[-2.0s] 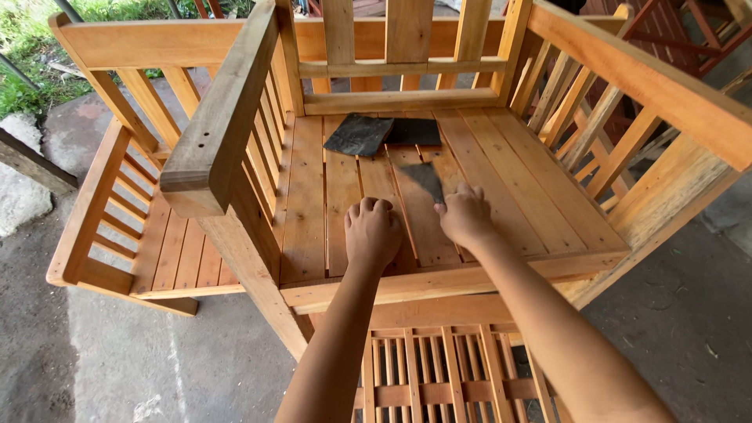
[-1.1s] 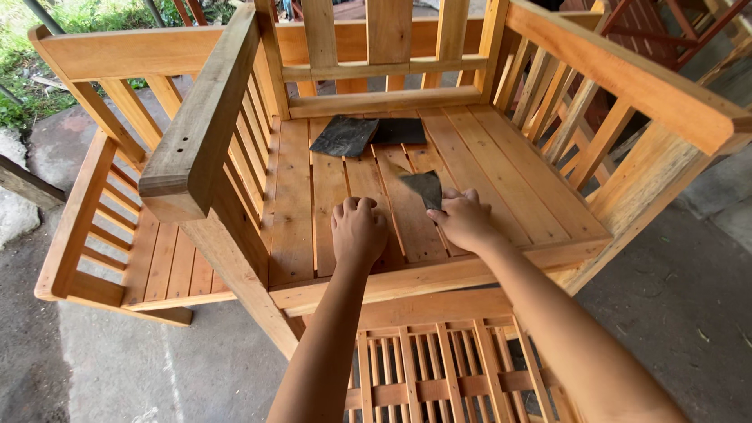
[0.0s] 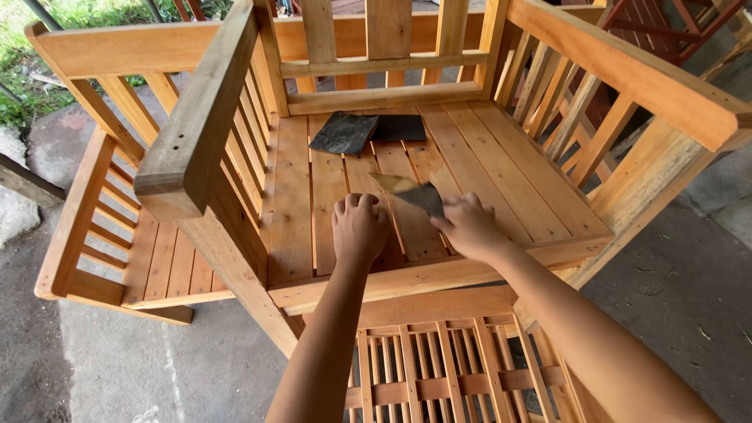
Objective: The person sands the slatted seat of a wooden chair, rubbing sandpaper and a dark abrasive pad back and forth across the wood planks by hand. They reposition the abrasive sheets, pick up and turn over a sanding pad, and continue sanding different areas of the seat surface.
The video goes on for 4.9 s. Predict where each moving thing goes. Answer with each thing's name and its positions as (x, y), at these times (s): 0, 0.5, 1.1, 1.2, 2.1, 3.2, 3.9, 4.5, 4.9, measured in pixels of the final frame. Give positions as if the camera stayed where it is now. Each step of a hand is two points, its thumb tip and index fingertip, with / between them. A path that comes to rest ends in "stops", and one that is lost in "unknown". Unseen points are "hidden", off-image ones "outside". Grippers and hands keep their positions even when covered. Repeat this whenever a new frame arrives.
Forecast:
sandpaper sheet with tan backing and dark grit: (416, 195) (417, 196) (417, 215) (413, 198) (407, 206) (467, 209) (465, 219) (453, 211) (456, 218)
left hand: (378, 209)/(374, 201) (379, 212)/(374, 202) (379, 214)/(370, 195) (377, 215)/(365, 191) (352, 206)/(339, 185) (365, 210)/(362, 202) (408, 235)/(423, 209) (425, 227)/(423, 220) (378, 215)/(371, 203)
right hand: (433, 220)/(442, 222) (435, 223)/(438, 224) (440, 238)/(448, 241) (432, 223)/(440, 230) (433, 229)/(448, 237) (424, 211)/(424, 189) (428, 208)/(423, 194) (432, 245)/(424, 204) (417, 240)/(415, 210)

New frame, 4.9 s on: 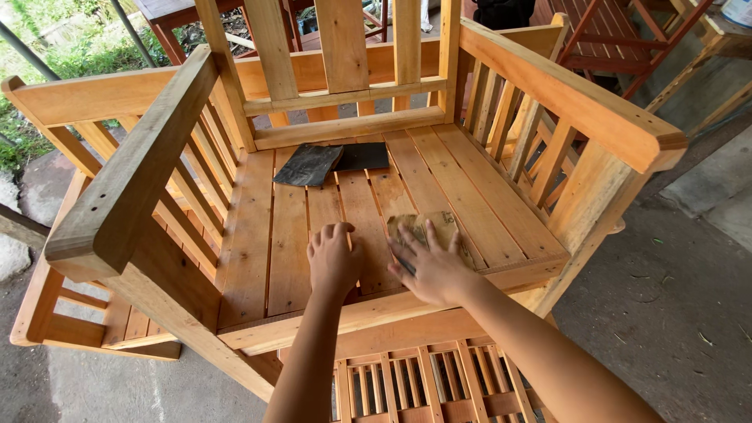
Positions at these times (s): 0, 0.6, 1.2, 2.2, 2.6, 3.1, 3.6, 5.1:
sandpaper sheet with tan backing and dark grit: (428, 240) (426, 224) (425, 224) (430, 231) (438, 249) (431, 232) (423, 214) (436, 246)
right hand: (389, 265)/(388, 234) (381, 231)/(388, 204) (377, 231)/(386, 204) (391, 241)/(391, 217) (401, 275)/(403, 240) (389, 245)/(395, 217) (380, 221)/(389, 194) (398, 269)/(401, 235)

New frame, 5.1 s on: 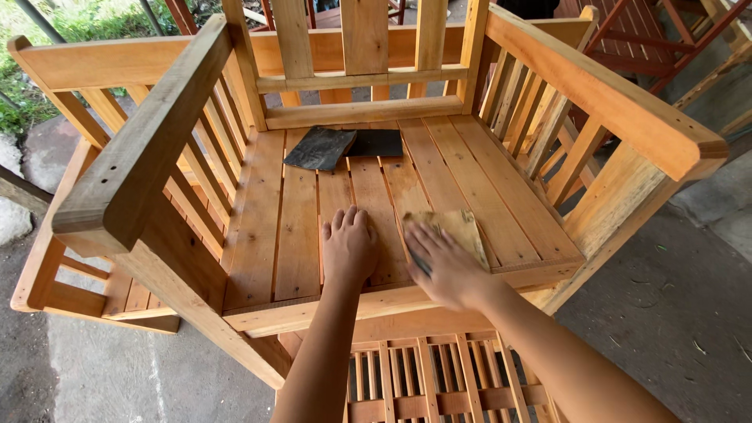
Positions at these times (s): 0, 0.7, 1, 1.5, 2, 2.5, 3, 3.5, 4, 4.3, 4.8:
sandpaper sheet with tan backing and dark grit: (445, 241) (442, 243) (428, 208) (450, 246) (442, 235) (433, 197) (434, 212) (444, 244) (431, 209) (445, 238) (436, 226)
right hand: (405, 262)/(410, 227) (403, 266)/(404, 232) (388, 214)/(391, 190) (410, 265)/(414, 229) (402, 255)/(408, 223) (387, 202)/(396, 176) (393, 220)/(398, 193) (404, 270)/(407, 233) (388, 219)/(395, 193) (404, 255)/(405, 222) (396, 245)/(400, 214)

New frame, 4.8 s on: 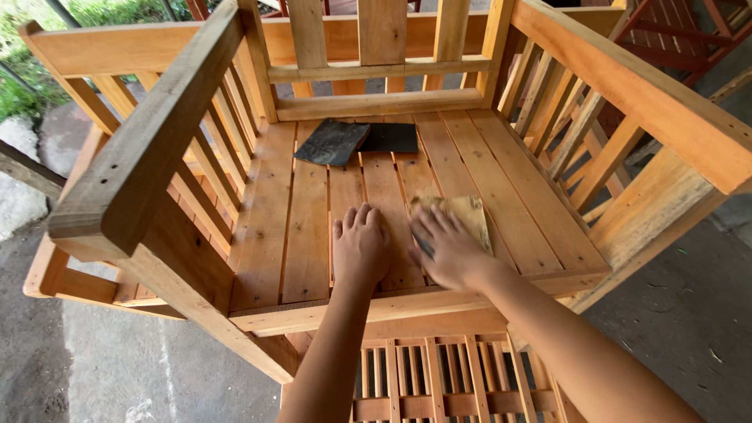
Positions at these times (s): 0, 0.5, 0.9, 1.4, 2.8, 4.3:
sandpaper sheet with tan backing and dark grit: (450, 226) (440, 187) (459, 244) (440, 209) (435, 190) (442, 193)
right hand: (408, 244)/(412, 211) (394, 192)/(402, 166) (419, 266)/(418, 228) (397, 220)/(402, 194) (391, 197)/(400, 171) (400, 203)/(410, 176)

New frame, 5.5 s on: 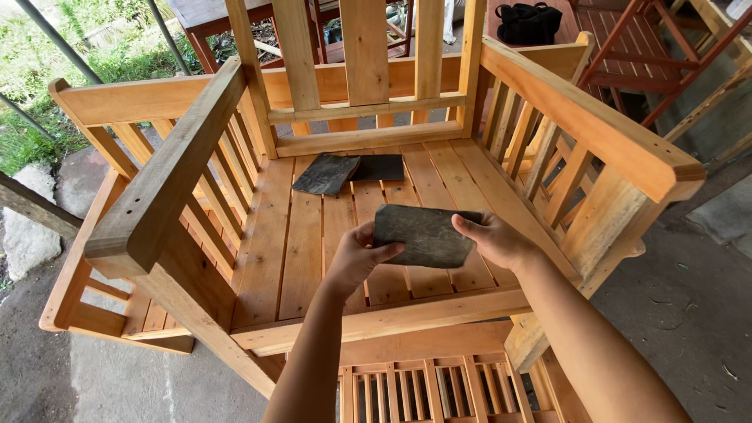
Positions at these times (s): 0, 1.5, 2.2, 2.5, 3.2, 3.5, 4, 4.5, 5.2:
sandpaper sheet with tan backing and dark grit: (427, 235) (380, 233) (375, 238) (365, 284) (344, 280) (344, 255) (346, 256) (347, 253) (362, 260)
left hand: (403, 247)/(401, 228) (421, 240)/(405, 219) (418, 242)/(403, 219) (401, 300)/(391, 268) (392, 283)/(380, 257) (392, 261)/(385, 238) (394, 257)/(379, 240) (381, 267)/(378, 266) (389, 281)/(388, 246)
right hand: (455, 219)/(451, 234) (436, 243)/(436, 222) (430, 234)/(431, 215) (429, 233)/(431, 211) (440, 241)/(446, 227) (440, 245)/(446, 227) (433, 253)/(440, 230) (375, 250)/(374, 247) (401, 238)/(391, 242)

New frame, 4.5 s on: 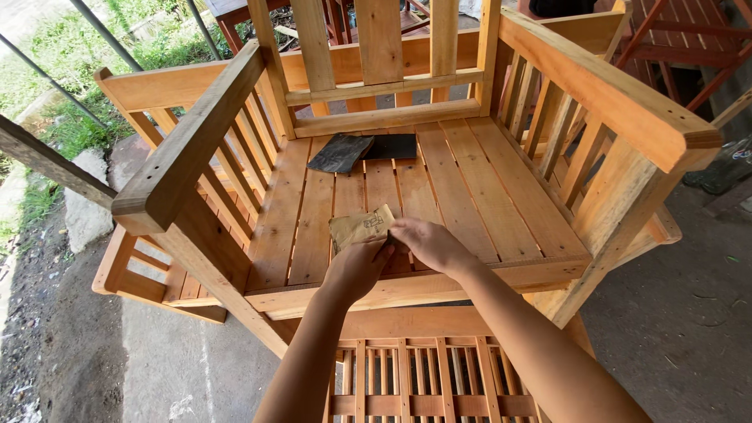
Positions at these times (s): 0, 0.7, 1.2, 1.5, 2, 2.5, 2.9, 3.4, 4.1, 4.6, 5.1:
sandpaper sheet with tan backing and dark grit: (362, 231) (377, 239) (361, 248) (360, 252) (360, 240) (360, 261) (354, 274) (359, 272) (361, 278) (358, 260) (351, 259)
left hand: (395, 246)/(393, 245) (402, 260)/(403, 226) (410, 244)/(405, 218) (407, 239)/(397, 217) (402, 232)/(393, 216) (404, 260)/(394, 235) (402, 269)/(397, 246) (404, 264)/(396, 240) (408, 265)/(399, 246) (401, 255)/(393, 234) (384, 251)/(376, 233)
right hand: (389, 229)/(390, 227) (416, 218)/(407, 222) (438, 227)/(440, 225) (433, 231)/(436, 228) (432, 229)/(434, 225) (429, 226)/(433, 222) stops

